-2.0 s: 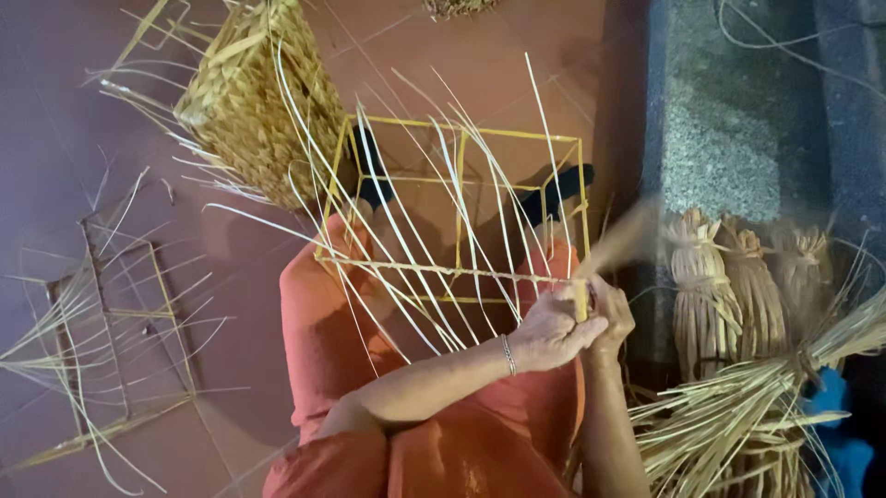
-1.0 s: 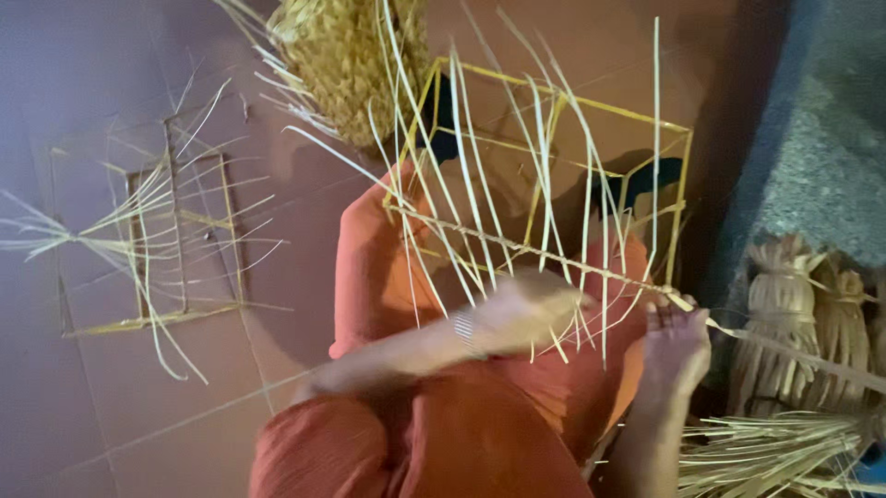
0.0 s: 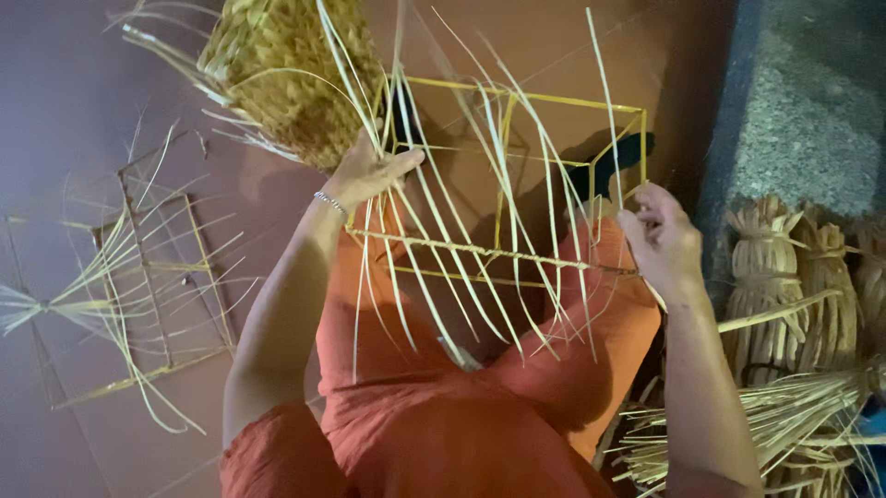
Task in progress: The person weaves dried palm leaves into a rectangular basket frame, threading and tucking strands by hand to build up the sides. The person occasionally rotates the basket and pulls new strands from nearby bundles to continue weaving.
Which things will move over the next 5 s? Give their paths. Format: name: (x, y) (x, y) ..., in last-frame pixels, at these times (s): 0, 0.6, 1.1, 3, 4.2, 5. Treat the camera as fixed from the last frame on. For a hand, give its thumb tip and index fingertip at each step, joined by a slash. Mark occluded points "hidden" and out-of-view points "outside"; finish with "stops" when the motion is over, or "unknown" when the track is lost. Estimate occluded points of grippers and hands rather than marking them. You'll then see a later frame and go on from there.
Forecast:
yellow wire basket frame with thin pale spokes: (498, 191) (513, 158) (518, 147) hidden (35, 469) (171, 451)
left hand: (419, 157)/(376, 114) (545, 87)/(479, 58) (544, 100)/(500, 57) unknown
right hand: (627, 215)/(652, 186) (572, 173)/(592, 143) (568, 166)/(574, 139) (415, 464)/(405, 450) (141, 413)/(99, 415) (494, 279)/(494, 270)

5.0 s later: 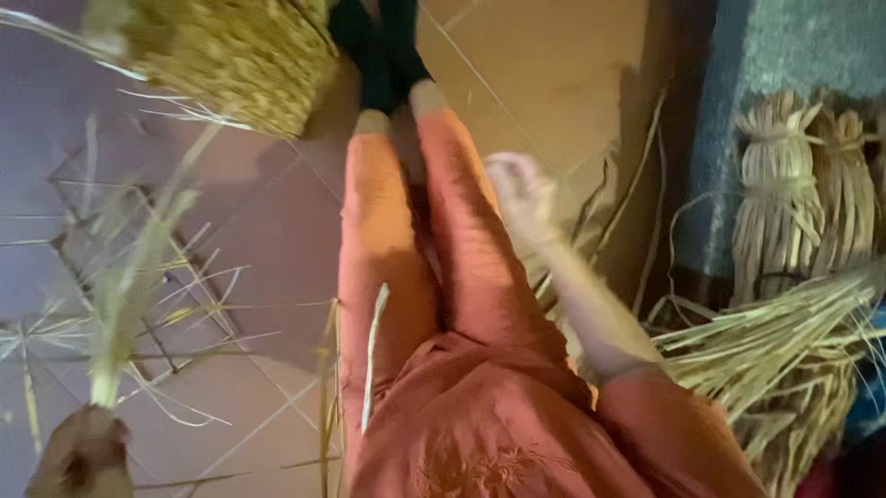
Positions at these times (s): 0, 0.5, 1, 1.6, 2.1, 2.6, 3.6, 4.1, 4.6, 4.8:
yellow wire basket frame with thin pale spokes: (180, 408) (184, 371) (191, 385) (147, 372) (152, 319) (155, 311) (142, 331) (161, 321) (158, 300) (154, 305)
long flat dried leaf strand: (592, 208) (586, 229) (563, 173) (363, 313) (364, 298) (313, 326) (268, 377) (308, 338) (287, 344) (279, 354)
left hand: (104, 389)/(101, 385) (97, 367)/(99, 369) (108, 369)/(116, 376) (217, 267)/(171, 262) (266, 250)/(218, 250) (268, 245)/(247, 233) (283, 254)/(267, 249) (296, 264)/(279, 249) (295, 230)/(280, 216) (296, 236)/(283, 222)
right hand: (493, 180)/(492, 171) (578, 221)/(592, 220) (558, 167)/(556, 164) (397, 286)/(379, 273) (383, 259)/(377, 264) (342, 253)/(330, 256) (270, 268)/(235, 263) (303, 214)/(302, 213) (299, 240)/(273, 202) (303, 247)/(267, 209)

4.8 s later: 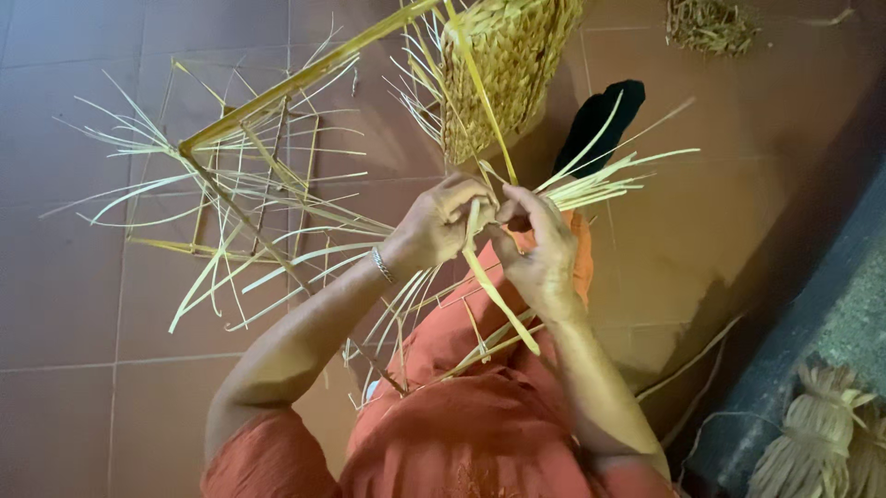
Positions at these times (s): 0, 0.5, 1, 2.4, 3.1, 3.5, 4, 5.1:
yellow wire basket frame with thin pale spokes: (371, 194) (368, 197) (364, 197) (351, 190) (349, 201) (353, 201) (367, 191) (541, 235)
long flat dried leaf strand: (485, 277) (481, 293) (474, 292) (475, 276) (488, 274) (480, 269) (499, 252) (449, 302)
left hand: (491, 219)/(495, 204) (488, 235)/(492, 220) (482, 237)/(480, 224) (479, 218)/(464, 206) (468, 196)/(448, 198) (465, 201)/(445, 201) (483, 168)/(473, 154) (557, 201)/(557, 188)
right hand: (490, 229)/(509, 188) (496, 233)/(511, 215) (492, 231)/(508, 219) (482, 221)/(478, 206) (495, 228)/(498, 223) (498, 255)/(506, 242) (544, 233)/(561, 223) outside

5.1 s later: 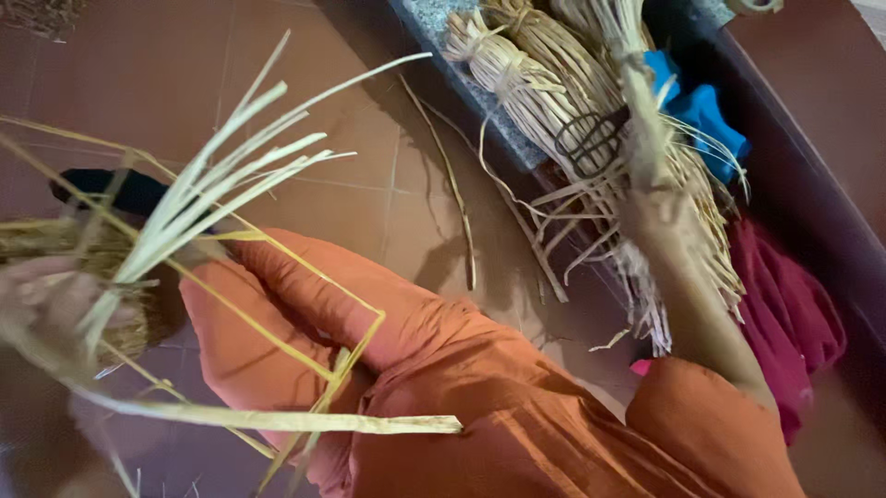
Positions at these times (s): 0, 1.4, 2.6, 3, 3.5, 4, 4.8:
yellow wire basket frame with thin pale spokes: (173, 297) (197, 298) (217, 285) (213, 284) (210, 282) (208, 283) (194, 292)
long flat dried leaf strand: (235, 418) (306, 313) (318, 270) (310, 278) (294, 281) (291, 282) (256, 260)
black scissors: (592, 138) hidden (483, 216) (342, 138) (248, 178) (259, 183) hidden
tied bundle of thin pale strips: (640, 118) hidden (586, 82) stops
left hand: (114, 285)/(104, 276) (160, 201)/(176, 204) (171, 183)/(175, 183) (164, 182)/(166, 183) (158, 178)/(158, 178) (145, 180)/(154, 181) (71, 224)/(93, 201)
right hand: (639, 227)/(624, 211) (599, 145)/(613, 119) (487, 239)/(439, 168) (344, 174)/(310, 126) (235, 209)/(222, 156) (247, 199)/(243, 172) (555, 55)/(564, 39)

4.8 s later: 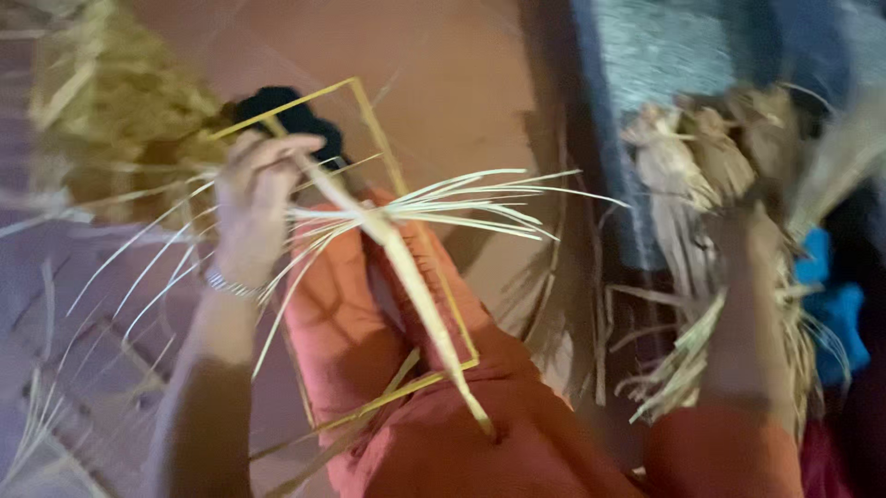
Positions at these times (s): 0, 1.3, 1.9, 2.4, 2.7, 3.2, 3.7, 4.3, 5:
yellow wire basket frame with thin pale spokes: (339, 263) (358, 201) (66, 354) outside outside outside (19, 483) stops
partly woven rectangular basket: (118, 118) (118, 118) (118, 118) (118, 118) (118, 118) (118, 118) (118, 118) (128, 101) (80, 103)
long flat dried leaf strand: (401, 263) (461, 146) (115, 270) outside outside (19, 187) (359, 122) (457, 165) (555, 189)
left hand: (289, 162)/(311, 149) (224, 215)/(226, 220) outside outside outside outside (79, 252)/(81, 245) (60, 124)/(87, 132) outside
right hand: (724, 203)/(742, 193) (463, 271)/(463, 259) (174, 312)/(136, 286) outside outside (114, 246)/(119, 247) (317, 183)/(315, 172) (416, 182)/(413, 177) (527, 181)/(514, 194)

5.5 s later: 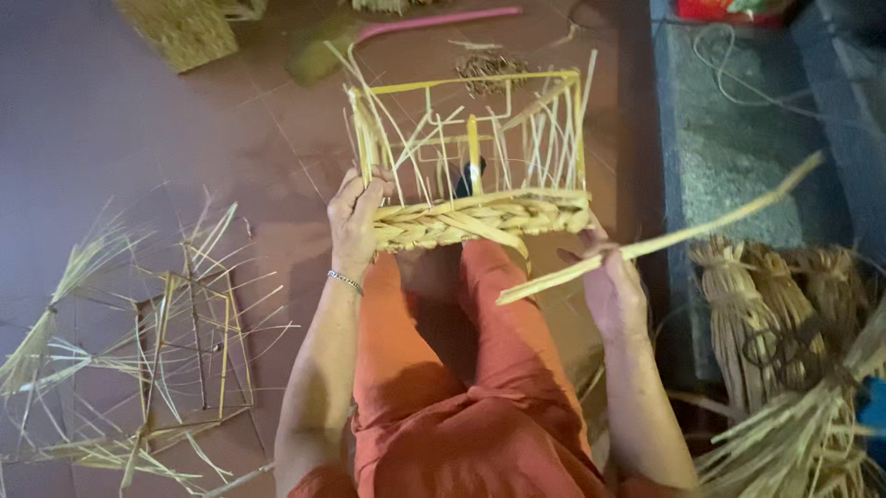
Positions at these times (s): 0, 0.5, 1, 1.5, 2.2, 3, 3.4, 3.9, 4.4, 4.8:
partly woven rectangular basket: (473, 166) (474, 226) (494, 266) stops
long flat dried leaf strand: (671, 238) (650, 276) (675, 344) (630, 332) (609, 330) (608, 290) (619, 302) (618, 303) (628, 308) (633, 336)
left hand: (376, 184)/(388, 188) (399, 244)/(402, 238) (418, 281)/(414, 272) (466, 332)/(467, 313) (468, 301)/(464, 282) (469, 321)/(467, 317) (472, 295)/(466, 281) (475, 301)/(487, 291) (476, 294)/(470, 275) (486, 290)/(483, 279)
right hand: (617, 254)/(592, 255) (583, 299)/(573, 281) (627, 339)/(617, 341) (567, 330)/(560, 323) (520, 307)/(525, 300) (481, 299)/(496, 297) (503, 310)/(514, 302) (547, 359)/(548, 340) (516, 253)/(515, 251) (502, 276)/(494, 268)

